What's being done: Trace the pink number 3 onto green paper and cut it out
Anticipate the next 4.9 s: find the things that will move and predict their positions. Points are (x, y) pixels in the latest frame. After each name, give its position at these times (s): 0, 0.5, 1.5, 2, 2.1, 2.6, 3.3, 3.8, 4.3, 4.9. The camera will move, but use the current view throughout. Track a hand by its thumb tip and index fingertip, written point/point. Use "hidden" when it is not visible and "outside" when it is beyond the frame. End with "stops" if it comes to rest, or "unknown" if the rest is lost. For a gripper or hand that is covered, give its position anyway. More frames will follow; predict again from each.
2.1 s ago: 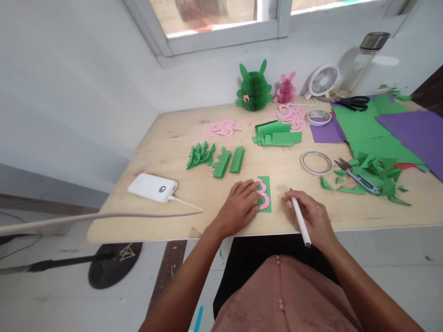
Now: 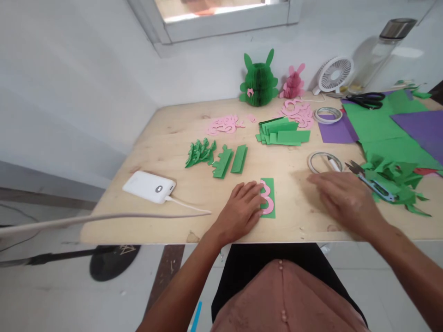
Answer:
green paper with pink number 3: (267, 198) (267, 198) (267, 198) (267, 198) (267, 198) (267, 198) (268, 200) (266, 202) (267, 206) (274, 206)
left hand: (258, 211)/(265, 207) (260, 211)/(265, 206) (260, 211)/(266, 205) (261, 211)/(265, 206) (261, 211)/(266, 205) (261, 210)/(266, 204) (261, 210)/(266, 204) (254, 192)/(256, 184) (267, 186)/(265, 190) (272, 188)/(268, 191)
right hand: (321, 189)/(307, 181) (278, 180)/(272, 178) (267, 175)/(264, 176) (268, 178)/(266, 181) (267, 178)/(266, 181) (265, 178)/(261, 176) (265, 181)/(264, 182) (266, 182)/(266, 184) (267, 185)/(269, 187) (286, 182)/(282, 180)

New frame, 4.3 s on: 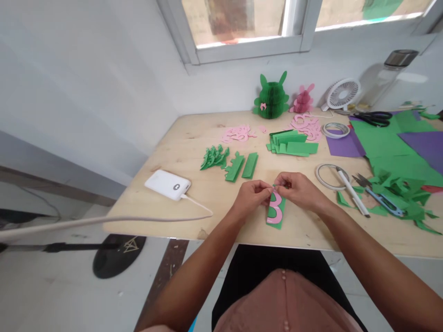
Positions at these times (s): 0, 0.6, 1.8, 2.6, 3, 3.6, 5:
blue-handled thread snips: (379, 197) (379, 197) (391, 201) (343, 200) (318, 215) (302, 209) (297, 209)
right hand: (276, 190)/(278, 192) (294, 188)/(290, 186) (398, 210)/(395, 203) (351, 208)/(341, 198) (321, 211)/(317, 211) (301, 205)/(293, 208) (299, 209)/(295, 221)

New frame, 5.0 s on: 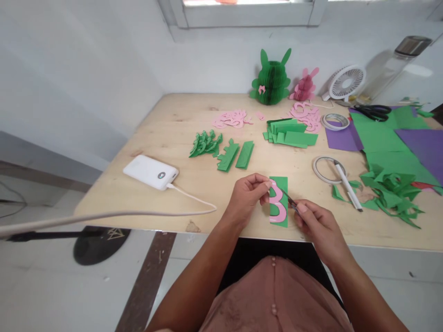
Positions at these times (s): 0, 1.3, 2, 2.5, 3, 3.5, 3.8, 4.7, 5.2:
right hand: (296, 204)/(290, 215) (294, 205)/(288, 207) (295, 204)/(294, 213) (294, 204)/(294, 217) (294, 205)/(289, 210) (294, 205)/(287, 207) (294, 205)/(287, 206) (295, 206)/(288, 205) (298, 207)/(289, 209)

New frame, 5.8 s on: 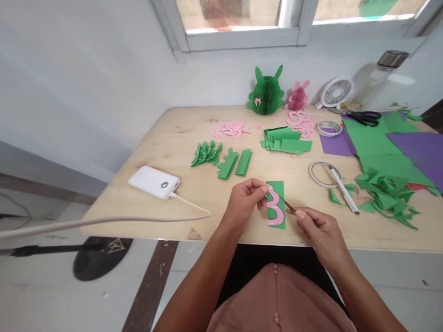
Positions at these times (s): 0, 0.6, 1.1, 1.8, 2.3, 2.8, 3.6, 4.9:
right hand: (295, 212)/(289, 219) (294, 209)/(291, 222) (293, 210)/(288, 220) (292, 209)/(284, 212) (291, 212)/(284, 210) (291, 209)/(284, 210) (291, 208)/(290, 218) (291, 207)/(286, 212)

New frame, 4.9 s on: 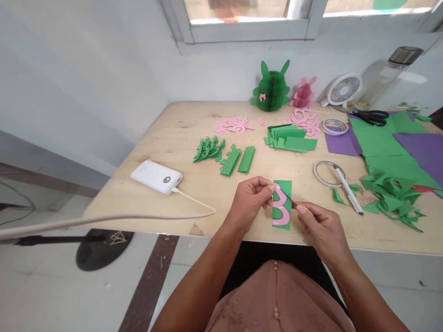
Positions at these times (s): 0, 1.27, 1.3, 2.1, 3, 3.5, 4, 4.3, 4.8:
green paper with pink number 3: (282, 205) (283, 205) (282, 205) (280, 204) (278, 208) (277, 213) (277, 215) (275, 220) (273, 220)
blue-handled thread snips: (295, 205) (296, 206) (296, 206) (306, 213) (294, 211) (309, 204) (304, 207) (303, 205) (301, 204)
left hand: (279, 187)/(276, 192) (278, 187)/(276, 192) (278, 187)/(275, 192) (274, 188)/(272, 192) (274, 191)/(271, 194) (276, 195)/(274, 199) (280, 198)/(276, 202) (281, 201)/(276, 205) (281, 204)/(277, 207)
right hand: (296, 206)/(289, 211) (296, 207)/(289, 209) (296, 208)/(289, 208) (309, 215)/(297, 213) (297, 213)/(287, 218) (308, 206)/(301, 206) (304, 207)/(295, 210) (304, 205)/(296, 209) (301, 204)/(293, 208)

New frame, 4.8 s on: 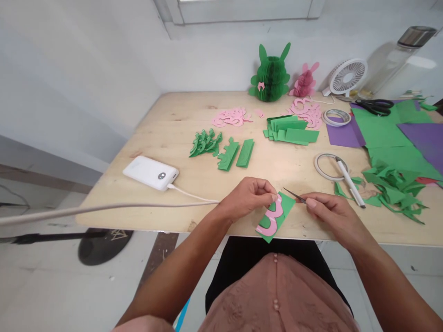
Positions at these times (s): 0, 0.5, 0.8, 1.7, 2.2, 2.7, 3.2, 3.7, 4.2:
green paper with pink number 3: (274, 217) (276, 215) (277, 210) (276, 208) (278, 209) (281, 212) (283, 215) stops
blue-handled thread snips: (302, 199) (303, 199) (311, 206) (295, 213) stops
left hand: (283, 200)/(278, 203) (281, 197)/(277, 200) (277, 191)/(273, 195) (272, 190)/(269, 195) (275, 192)/(270, 197) (277, 194)/(272, 199) (278, 196)/(275, 201) stops
right hand: (303, 199)/(294, 204) (304, 197)/(294, 204) (313, 205)/(298, 209) (298, 217)/(287, 215) (298, 217)/(288, 215) (296, 216)/(286, 214) stops

